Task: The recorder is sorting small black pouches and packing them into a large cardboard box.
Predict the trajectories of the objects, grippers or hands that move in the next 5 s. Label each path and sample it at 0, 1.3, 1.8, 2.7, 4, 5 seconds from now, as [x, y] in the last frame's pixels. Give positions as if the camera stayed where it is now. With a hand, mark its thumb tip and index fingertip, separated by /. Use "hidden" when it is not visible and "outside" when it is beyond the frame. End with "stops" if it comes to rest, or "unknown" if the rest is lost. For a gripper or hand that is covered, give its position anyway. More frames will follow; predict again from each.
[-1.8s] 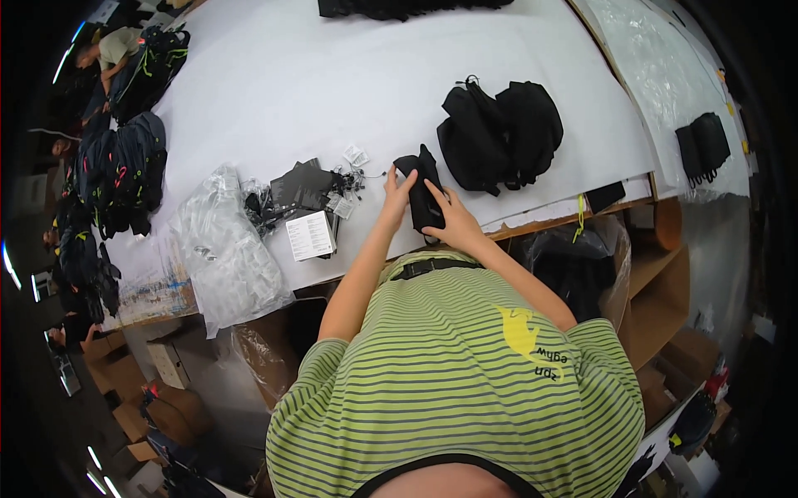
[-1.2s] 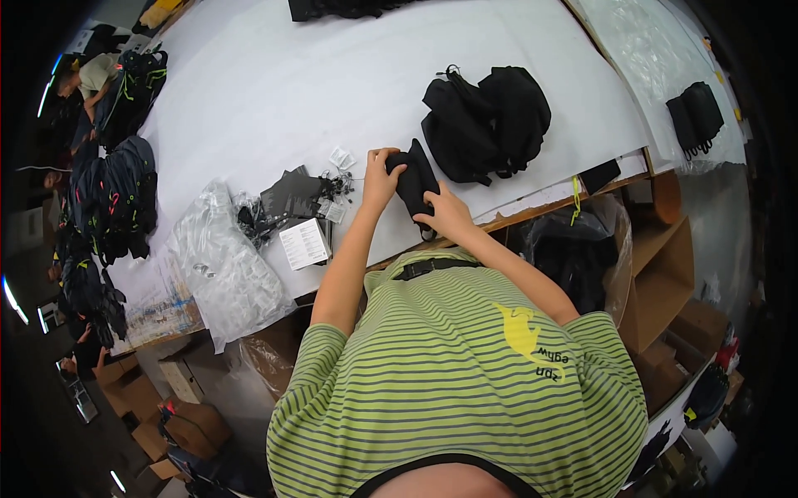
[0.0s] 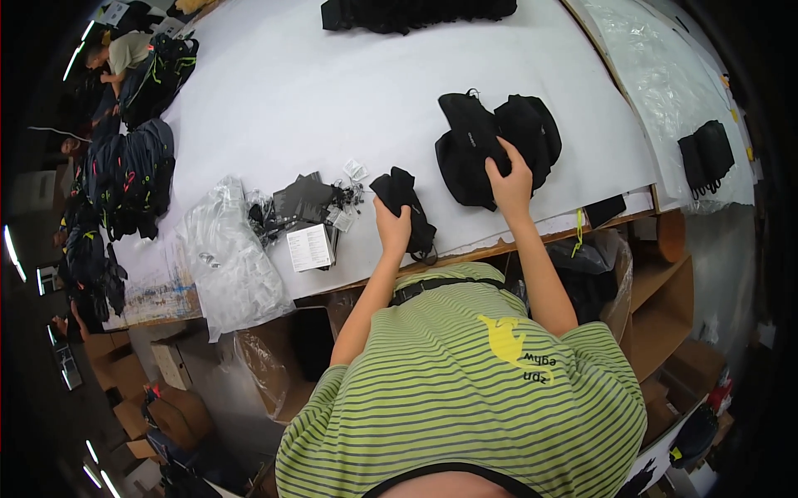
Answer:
black zip pouch: [475, 131] [418, 199] hidden hidden hidden hidden
black zip pouch: hidden [443, 169] [433, 190] hidden hidden hidden
black zip pouch: hidden hidden [482, 135] [469, 116] hidden hidden
black zip pouch: hidden hidden hidden hidden [465, 144] [460, 171]
left hand: [406, 206]/[381, 191] [419, 203]/[370, 190] [429, 201]/[418, 174] [439, 203]/[434, 177] [435, 201]/[433, 174] [448, 199]/[441, 170]
right hand: [490, 159]/[497, 140] [469, 174]/[463, 147] [436, 205]/[438, 180] [517, 133]/[514, 128] [453, 186]/[454, 177] [475, 168]/[470, 163]

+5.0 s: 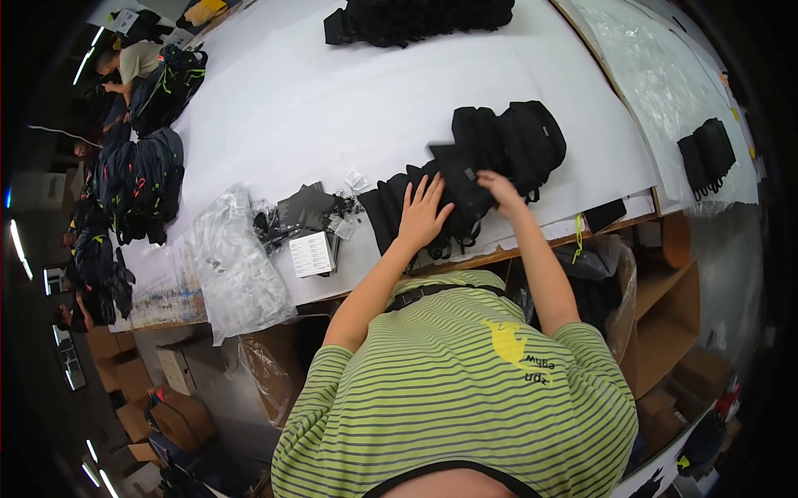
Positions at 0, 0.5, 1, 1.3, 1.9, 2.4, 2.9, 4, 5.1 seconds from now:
row of black pouches: [411, 214] [424, 207] [425, 206] [430, 202] [427, 203] [435, 196] [435, 197] [442, 195] [452, 199]
black zip pouch: hidden [478, 141] [489, 137] [478, 176] hidden hidden hidden hidden hidden
black zip pouch: hidden hidden hidden [502, 142] [505, 137] [487, 169] hidden hidden hidden
black zip pouch: hidden hidden hidden hidden hidden [520, 160] [517, 157] [497, 170] hidden
black zip pouch: hidden hidden hidden hidden hidden hidden [531, 142] [520, 146] [506, 169]
left hand: [449, 207]/[443, 178] [467, 209]/[467, 181] [462, 210]/[463, 186] [481, 195]/[479, 168] [477, 198]/[475, 171] [493, 191]/[500, 173] [499, 199]/[493, 169] [502, 188]/[503, 161] [418, 212]/[394, 216]
right hand: [477, 177]/[473, 172] [466, 189]/[463, 188] [486, 163]/[498, 156] [488, 209]/[490, 203] [516, 149]/[518, 129] [497, 188]/[491, 177] [528, 178]/[533, 154] [534, 151]/[544, 146] [496, 191]/[502, 176]

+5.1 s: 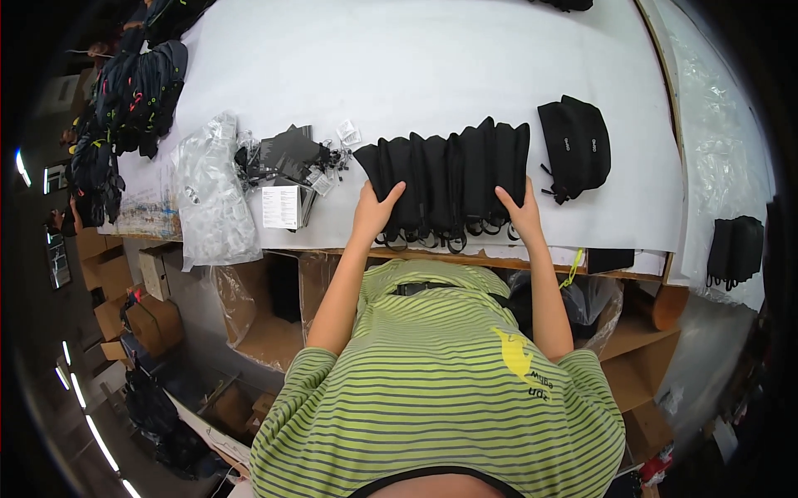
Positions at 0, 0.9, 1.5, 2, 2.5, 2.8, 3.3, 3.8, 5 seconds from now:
row of black pouches: [446, 181] [453, 179] [441, 184] [350, 209] [246, 316] [260, 287] [277, 253] [280, 261] [270, 258]
left hand: [403, 186]/[380, 180] [426, 211]/[382, 169] [406, 198]/[387, 188] [333, 238]/[334, 212] [271, 334]/[274, 326] [277, 296]/[283, 295] [281, 260]/[285, 260] [281, 263]/[278, 274] [292, 264]/[282, 268]
right hand: [498, 188]/[512, 171] [496, 194]/[517, 177] [477, 212]/[495, 188] [443, 240]/[477, 210] [277, 308]/[286, 280] [272, 274]/[277, 256] [280, 238]/[282, 221] [285, 239]/[274, 229] [267, 240]/[253, 225]

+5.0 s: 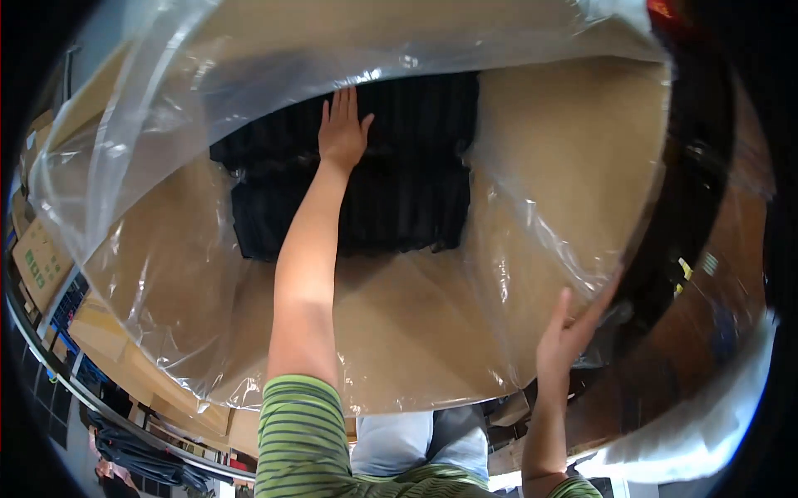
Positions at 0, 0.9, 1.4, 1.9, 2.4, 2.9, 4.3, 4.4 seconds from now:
bundle of black pouches: hidden hidden hidden [645, 435] [645, 435] [651, 430] [585, 474] [580, 472]
left hand: [372, 119]/[355, 89] [396, 194]/[372, 159] [434, 416]/[429, 403] [505, 467]/[502, 454] [564, 456]/[562, 446] [689, 410]/[702, 380] [590, 479]/[609, 471] [581, 480]/[601, 470]
right hand: [567, 297]/[618, 270] [568, 283]/[598, 255] [507, 428]/[555, 410] [537, 483]/[540, 475] [547, 473]/[550, 470] [623, 443]/[605, 441] [558, 475]/[560, 463] [549, 474]/[551, 461]

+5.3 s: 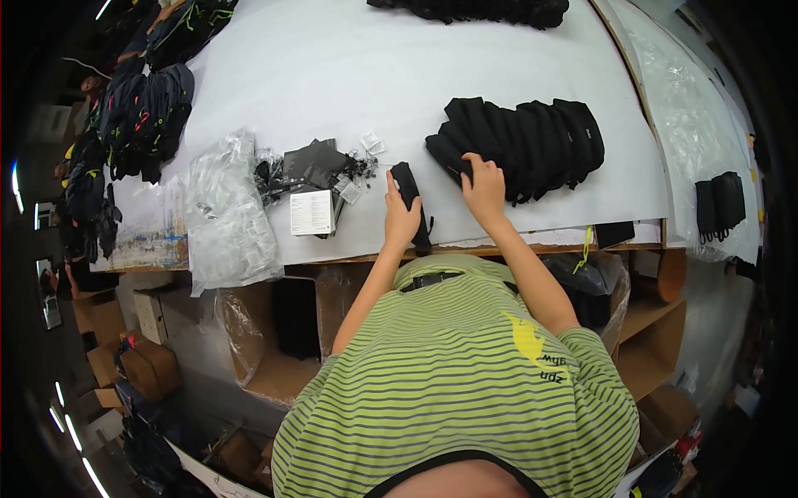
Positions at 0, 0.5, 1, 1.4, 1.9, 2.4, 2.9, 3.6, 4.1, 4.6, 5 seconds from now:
black zip pouch: [410, 202] [408, 203] [414, 200] [419, 203] [423, 204] [432, 206] [420, 199] [413, 176] stops
black zip pouch: [450, 159] [431, 192] [431, 197] [443, 195] [450, 196] [455, 197] [439, 188] [429, 169] [423, 175] stops
black zip pouch: hidden [469, 160] [469, 160] [469, 160] [469, 160] [469, 160] [469, 160] [456, 155] [438, 174] stops
left hand: [417, 197]/[386, 169] [411, 183]/[398, 156] [418, 174]/[419, 166] [422, 181]/[423, 168] [427, 181]/[425, 171] [440, 190]/[422, 164] [438, 198]/[422, 187] [429, 183]/[398, 162] [416, 170]/[393, 157] [436, 177]/[395, 157] [436, 179]/[395, 159]
right hand: [465, 174]/[468, 157] [437, 203]/[440, 200] [413, 239]/[430, 207] [420, 244]/[442, 232] [432, 233]/[449, 235] [443, 226]/[464, 203] [432, 220]/[446, 194] [469, 159]/[472, 134] [434, 182]/[446, 162] [434, 188]/[444, 163] [476, 157]/[473, 125]

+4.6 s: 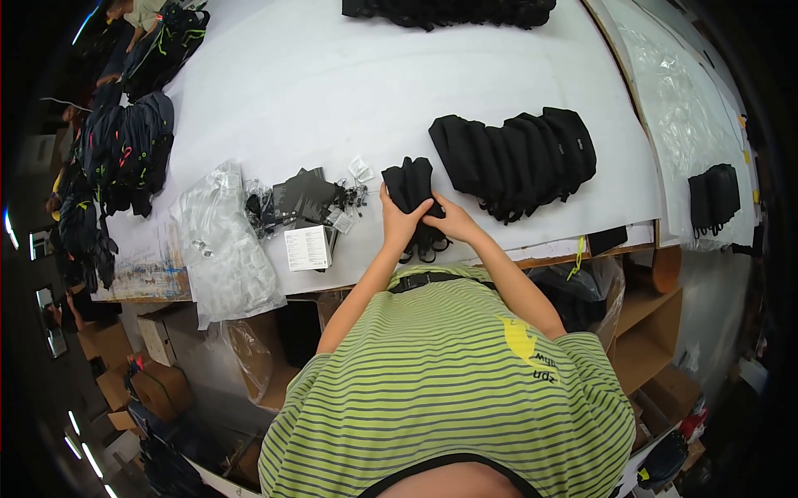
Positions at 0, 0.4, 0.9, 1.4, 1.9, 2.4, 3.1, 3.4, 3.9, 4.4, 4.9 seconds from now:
black zip pouch: [451, 152] [459, 145] [435, 191] [427, 190] [434, 192] hidden hidden hidden hidden hidden hidden
black zip pouch: hidden hidden hidden [452, 153] [451, 149] [447, 192] [450, 193] hidden hidden hidden hidden
black zip pouch: hidden hidden hidden hidden hidden [473, 154] [471, 152] [473, 162] [467, 186] [464, 190] hidden
black zip pouch: hidden hidden hidden hidden hidden hidden hidden hidden [497, 156] [497, 156] [480, 181]
left hand: [428, 201]/[385, 181] [428, 202]/[385, 182] [421, 202]/[374, 182] [429, 208]/[388, 172] [434, 211]/[428, 182] [435, 206]/[429, 177] [452, 209]/[453, 182] [450, 210]/[449, 182] [457, 206]/[450, 176] [467, 204]/[472, 178] [470, 194]/[471, 167]
right hand: [426, 211]/[435, 183] [466, 175]/[462, 143] [450, 209]/[449, 203] [438, 215]/[446, 198] [452, 184]/[451, 158] [460, 210]/[464, 197] [468, 174]/[472, 148] [494, 171]/[492, 147] [459, 199]/[481, 180] [470, 209]/[470, 192] [476, 206]/[484, 182]

